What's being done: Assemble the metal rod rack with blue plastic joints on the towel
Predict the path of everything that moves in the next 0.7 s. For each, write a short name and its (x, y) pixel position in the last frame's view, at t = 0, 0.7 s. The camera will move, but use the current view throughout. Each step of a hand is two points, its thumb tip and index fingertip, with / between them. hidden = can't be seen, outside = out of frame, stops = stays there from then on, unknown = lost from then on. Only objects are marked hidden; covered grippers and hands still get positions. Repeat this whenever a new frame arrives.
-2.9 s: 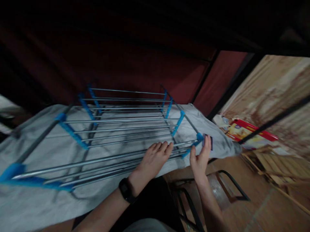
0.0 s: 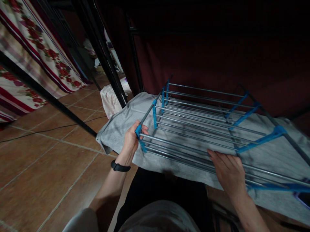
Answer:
left hand: (139, 121)/(145, 129) (145, 125)/(152, 133)

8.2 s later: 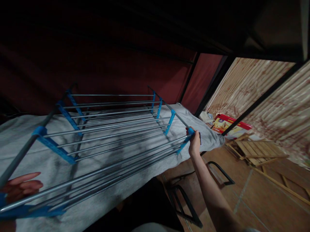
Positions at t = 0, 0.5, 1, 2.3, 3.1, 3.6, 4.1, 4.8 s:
metal rod rack with blue joints: (124, 134) (123, 135) (123, 139) (119, 142) (118, 143) (120, 133) (118, 137) (119, 142)
right hand: (198, 131)/(189, 128) (199, 128)/(189, 129) (195, 127)/(190, 124) (122, 170)/(124, 166) (121, 171)/(122, 166) (120, 169)/(120, 165) (121, 171)/(119, 166) (122, 170)/(121, 166)

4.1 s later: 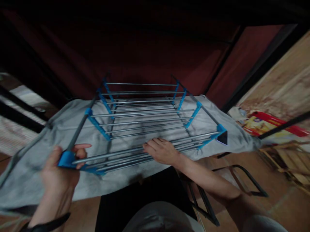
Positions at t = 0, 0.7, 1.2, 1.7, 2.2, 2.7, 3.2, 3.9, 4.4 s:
left hand: (62, 147)/(83, 150) (64, 147)/(89, 150) (68, 147)/(85, 156) (69, 148)/(82, 160) (68, 146)/(82, 156) unknown
right hand: (147, 152)/(146, 148) (148, 153)/(147, 148) (148, 153)/(147, 148) (148, 153)/(147, 148) (145, 155)/(144, 147) (147, 151)/(143, 146) (150, 152)/(145, 147) (156, 148)/(152, 139) (203, 101)/(201, 104)

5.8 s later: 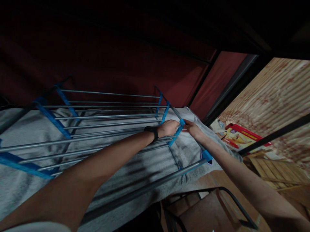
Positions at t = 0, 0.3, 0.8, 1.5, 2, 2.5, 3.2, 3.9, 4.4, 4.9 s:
metal rod rack with blue joints: (124, 139) (124, 139) (123, 139) (123, 140) (117, 143) (117, 147) (112, 151) (123, 140) stops
silver metal rod: (116, 131) (116, 131) (116, 132) (115, 132) (110, 132) (119, 139) (111, 128) (149, 91) (147, 91) (150, 88)
left hand: (177, 128)/(178, 130) (176, 127)/(176, 129) (177, 130)/(176, 131) (177, 128)/(176, 130) (175, 128)/(176, 128) (176, 129)/(177, 129) (168, 128)/(169, 128) (167, 142)/(170, 137) (173, 136)/(175, 134) (173, 137)/(174, 138)
right hand: (183, 126)/(179, 120) (182, 126)/(179, 121) (181, 125)/(178, 124) (180, 126)/(177, 124) (179, 130)/(177, 118) (179, 128)/(178, 127) (175, 129)/(174, 126) (181, 124)/(182, 120) stops

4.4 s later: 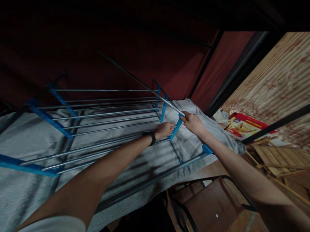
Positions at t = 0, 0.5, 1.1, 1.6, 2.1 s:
metal rod rack with blue joints: (124, 135) (124, 136) (119, 142) (124, 144) (116, 147)
silver metal rod: (143, 84) (146, 80) (149, 88) (131, 129) (117, 130)
left hand: (174, 130)/(176, 128) (174, 131)/(175, 132) (172, 132)/(170, 128) (3, 109)/(17, 110) outside/(3, 145)
right hand: (181, 117)/(181, 113) (181, 117)/(180, 114) (181, 119)/(181, 114) (179, 122)/(176, 118) (177, 125)/(175, 123)

